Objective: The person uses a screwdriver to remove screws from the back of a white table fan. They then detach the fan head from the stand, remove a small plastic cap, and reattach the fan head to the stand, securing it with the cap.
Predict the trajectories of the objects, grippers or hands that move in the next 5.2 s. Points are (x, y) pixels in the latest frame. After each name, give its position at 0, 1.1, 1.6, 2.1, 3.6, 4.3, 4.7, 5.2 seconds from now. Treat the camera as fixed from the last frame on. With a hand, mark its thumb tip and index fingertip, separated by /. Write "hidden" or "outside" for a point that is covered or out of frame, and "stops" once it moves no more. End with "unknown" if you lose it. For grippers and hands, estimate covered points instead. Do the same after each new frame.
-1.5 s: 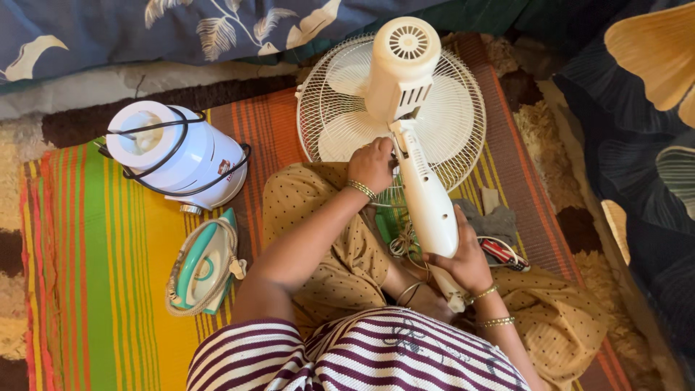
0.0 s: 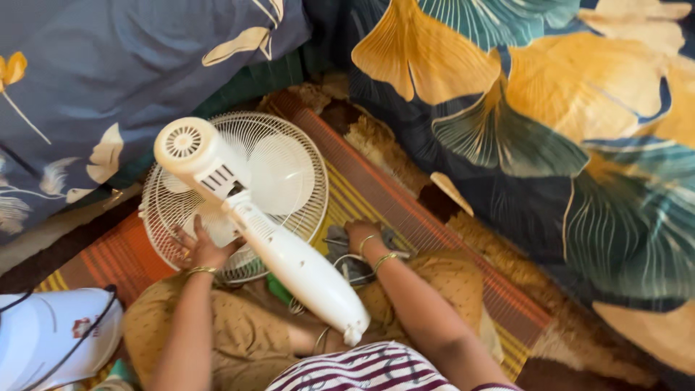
white table fan: (239, 206) (256, 201) (228, 226) (260, 245) (356, 201) (306, 228) (300, 190) (310, 172)
grey cloth: (353, 248) hidden (398, 271) stops
left hand: (247, 241)/(192, 214) (168, 253)/(198, 248) (166, 253)/(199, 258) (261, 303)/(251, 305) (260, 233)/(255, 145) (250, 315)/(216, 283) (244, 200)/(206, 179) (228, 151)/(189, 137)
right hand: (352, 249)/(349, 231) (387, 217)/(405, 194) (321, 341)/(334, 282) outside/(382, 334) (461, 330)/(434, 305) (503, 254)/(455, 235) (398, 289)/(354, 282) outside

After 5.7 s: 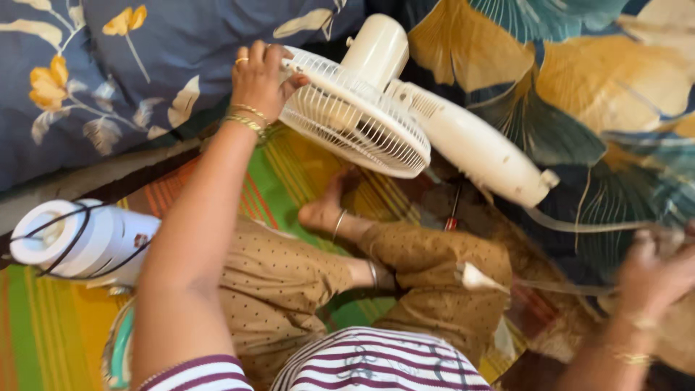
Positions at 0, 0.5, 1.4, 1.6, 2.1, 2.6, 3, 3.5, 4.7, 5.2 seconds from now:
white table fan: (380, 114) (379, 100) (342, 108) (356, 95) (361, 90) (354, 126) (373, 109) (350, 99) (347, 115) (347, 113)
left hand: (310, 79)/(286, 55) (335, 70)/(321, 44) (278, 90)/(299, 86) (270, 93)/(288, 84) (235, 136)/(249, 115) (257, 156)/(267, 132) (279, 194)/(284, 165) (284, 207)/(285, 197) (297, 214)/(290, 207) (292, 202)/(285, 196)
right hand: (644, 233)/outside (407, 172)/(451, 130) (373, 154)/(389, 121) (417, 124)/(428, 113) (475, 116)/(481, 97) (493, 165)/(499, 99) (495, 40)/(501, 29) outside (396, 26)/(406, 37) (400, 34)/(412, 47)

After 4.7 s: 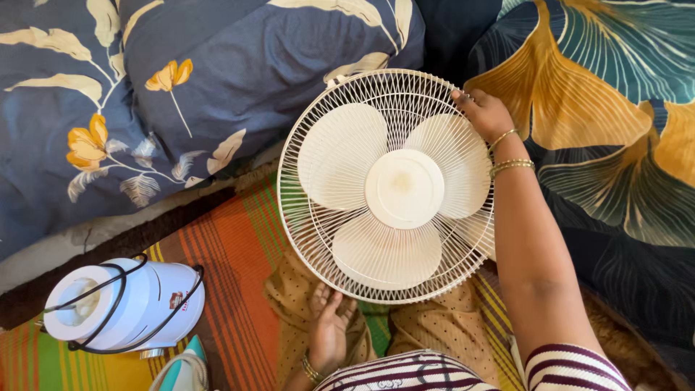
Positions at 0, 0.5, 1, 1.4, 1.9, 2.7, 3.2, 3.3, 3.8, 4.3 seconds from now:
white table fan: (396, 187) (396, 182) (393, 179) (383, 194) (379, 198) (390, 212) stops
left hand: (338, 294)/(329, 280) (333, 281)/(325, 268) (332, 277)/(319, 264) (291, 212)/(272, 197) (334, 99)/(317, 91) (345, 77)/(334, 88) (344, 79)/(336, 100) (342, 78)/(335, 100) (338, 71)/(332, 94) (335, 70)/(332, 92)
right hand: (456, 94)/(463, 100) (457, 98)/(468, 107) (454, 98)/(469, 110) (434, 106)/(447, 104) (426, 108)/(443, 101) (376, 92)/(395, 100) (372, 93)/(389, 102) (371, 92)/(389, 102) (382, 83)/(394, 91) (388, 80)/(396, 89)

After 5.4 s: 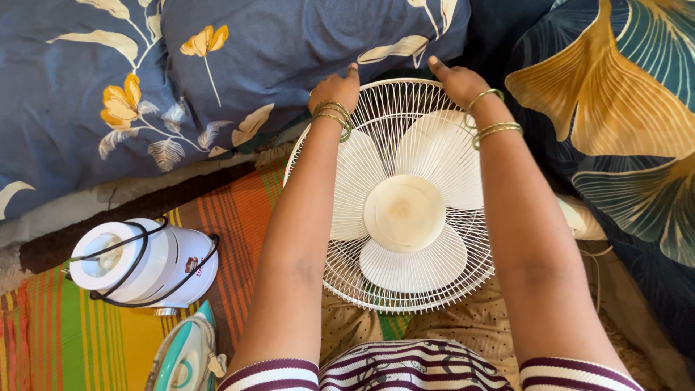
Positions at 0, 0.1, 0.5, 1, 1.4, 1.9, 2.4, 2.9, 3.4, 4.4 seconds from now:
left hand: (351, 64)/(339, 84) (353, 65)/(339, 85) (357, 70)/(338, 88) (352, 69)/(339, 88) (348, 68)/(339, 84) (350, 67)/(339, 80) (349, 69)/(338, 82) (349, 78)/(339, 91) (354, 92)/(334, 79) (327, 245)/(288, 233)
right hand: (430, 58)/(444, 78) (438, 61)/(443, 77) (446, 54)/(457, 89) (448, 56)/(457, 87) (452, 57)/(459, 84) (491, 78)/(493, 106) (492, 84)/(499, 102) (488, 92)/(491, 110) (465, 113)/(484, 102) (516, 234)/(530, 219)

